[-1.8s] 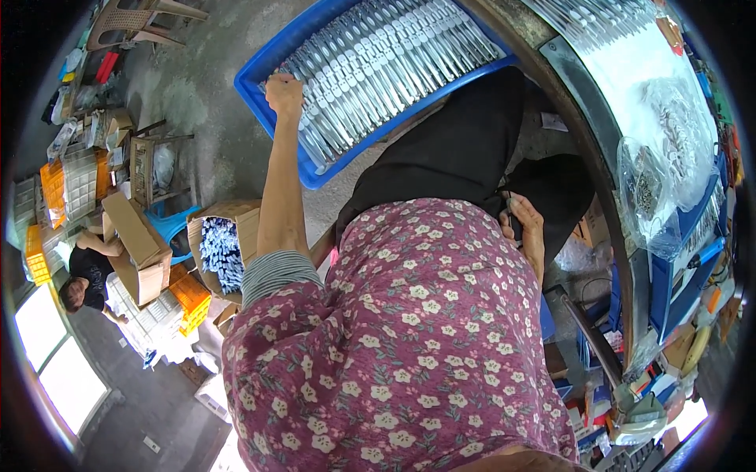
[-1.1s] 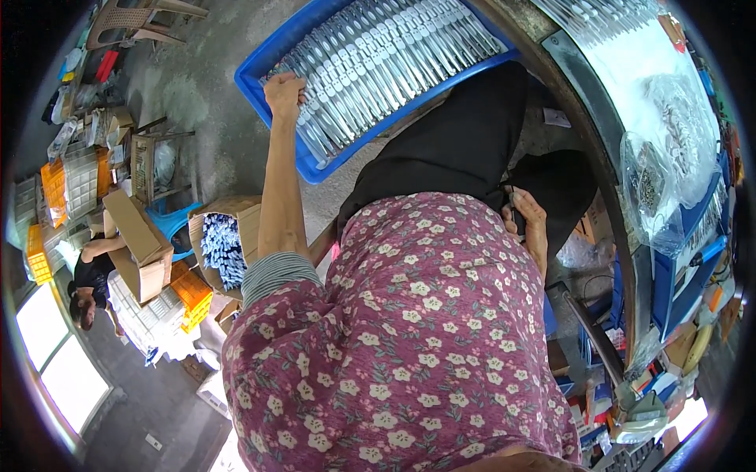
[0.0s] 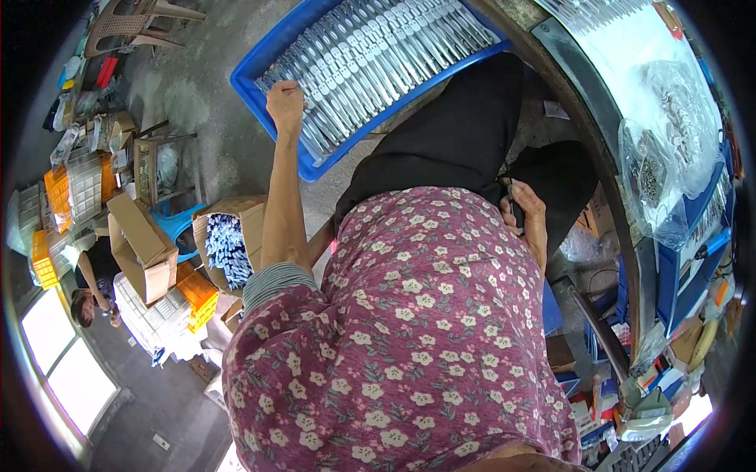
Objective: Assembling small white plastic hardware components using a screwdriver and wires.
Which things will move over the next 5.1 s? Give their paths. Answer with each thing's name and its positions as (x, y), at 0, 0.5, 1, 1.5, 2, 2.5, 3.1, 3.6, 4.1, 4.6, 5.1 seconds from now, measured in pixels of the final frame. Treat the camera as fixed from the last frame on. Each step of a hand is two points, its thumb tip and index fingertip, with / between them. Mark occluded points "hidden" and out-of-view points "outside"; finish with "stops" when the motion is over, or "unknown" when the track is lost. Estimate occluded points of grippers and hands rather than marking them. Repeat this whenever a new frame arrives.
screwdriver with black and pale blue handle: (515, 205) (515, 203) (510, 209) (507, 206) (511, 201) (511, 204) (509, 186) (503, 187) (503, 180) (496, 184) (500, 191)
metal compass-like part with white plastic head: (297, 104) (298, 102) (311, 80) hidden hidden hidden hidden hidden hidden hidden hidden
metal compass-like part with white plastic head: hidden hidden hidden hidden outside outside (465, 116) (461, 128) stops
left hand: (294, 93)/(294, 85) (294, 92)/(292, 84) (307, 11)/outside unknown
right hand: (516, 188)/(508, 182) (516, 187)/(509, 181) (512, 193)/(504, 188) (505, 203)/(498, 196) (512, 198)/(506, 192) (513, 200)/(509, 191) (507, 197)/(506, 175) (503, 197)/(499, 175) (502, 202)/(505, 169) (493, 193)/(496, 170) (503, 182)/(494, 169)

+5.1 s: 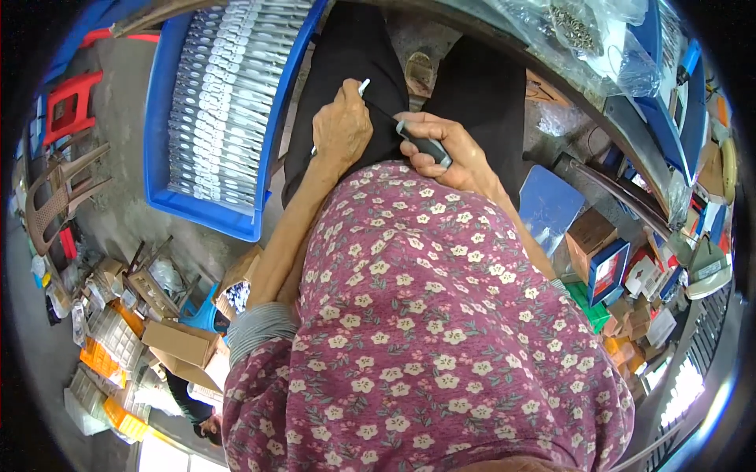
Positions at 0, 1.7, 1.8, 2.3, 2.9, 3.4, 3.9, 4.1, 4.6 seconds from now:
screwdriver with black and pale blue handle: (416, 138) (422, 141) (426, 137) (439, 135) (448, 148) (447, 136) stops
metal compass-like part with white plastic head: (352, 100) (371, 117) (369, 116) (371, 111) (356, 104) (206, 178) (228, 185) stops
left hand: (362, 102)/(355, 94) (384, 114)/(375, 103) (385, 111)/(376, 100) (388, 104)/(379, 92) (365, 94)/(360, 89) (190, 168)/(189, 166) (215, 179)/(209, 180) (216, 181)/(213, 178) (215, 184)/(217, 179)
right hand: (411, 129)/(398, 120) (422, 147)/(410, 125) (418, 142)/(410, 125) (435, 116)/(415, 111) (440, 132)/(426, 120) (441, 122)/(431, 110) stops

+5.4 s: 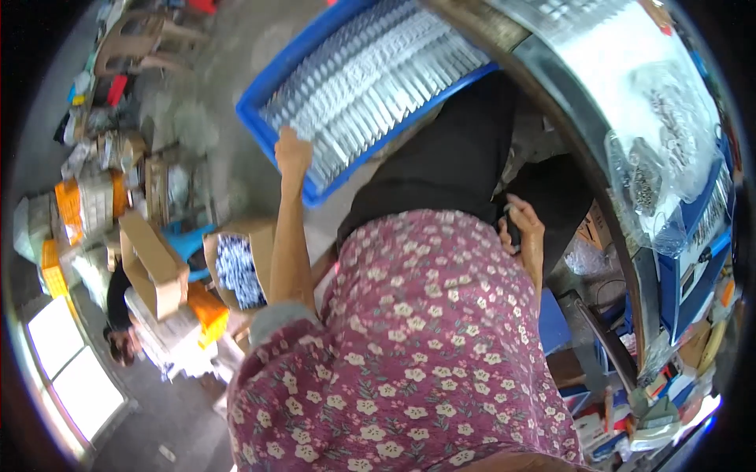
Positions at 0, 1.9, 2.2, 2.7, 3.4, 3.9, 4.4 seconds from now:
screwdriver with black and pale blue handle: (512, 221) (506, 219) (506, 212) (503, 211) (497, 215) (495, 210) (491, 210)
metal compass-like part with white plastic head: hidden hidden (458, 54) (463, 161) (463, 161) (462, 165) (458, 168)
right hand: (515, 208)/(509, 199) (510, 217)/(504, 206) (507, 215)/(503, 201) (497, 222)/(498, 201) (497, 227)/(495, 205) (493, 227)/(494, 202) (489, 210)/(488, 197)

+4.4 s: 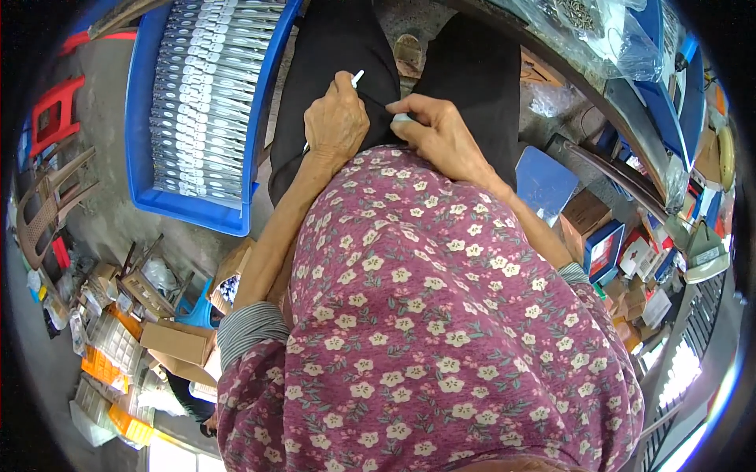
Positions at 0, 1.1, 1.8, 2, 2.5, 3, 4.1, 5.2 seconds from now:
screwdriver with black and pale blue handle: (402, 120) (404, 116) (409, 119) (410, 120) (427, 120) (441, 126) (437, 117) (435, 113)
metal compass-like part with white plastic head: (344, 96) (344, 84) (353, 104) (351, 104) (349, 95) (314, 75) (180, 173) (193, 172)
left hand: (357, 95)/(347, 85) (347, 86)/(342, 80) (368, 94)/(362, 89) (367, 96)/(360, 89) (366, 90)/(358, 81) (321, 66)/(314, 60) (171, 170)/(169, 166) (173, 171)/(178, 171)
right hand: (399, 123)/(390, 108) (403, 122)/(393, 108) (409, 130)/(400, 110) (403, 124)/(400, 110) (413, 100)/(399, 94) (430, 110)/(419, 98) (432, 98)/(422, 89) (430, 98)/(418, 88)

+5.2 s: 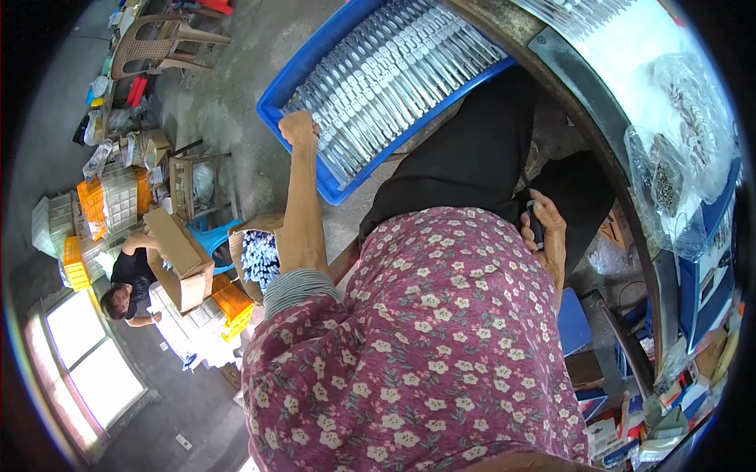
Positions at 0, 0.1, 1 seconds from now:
left hand: (300, 116)/(304, 119) (294, 113)/(299, 113) outside

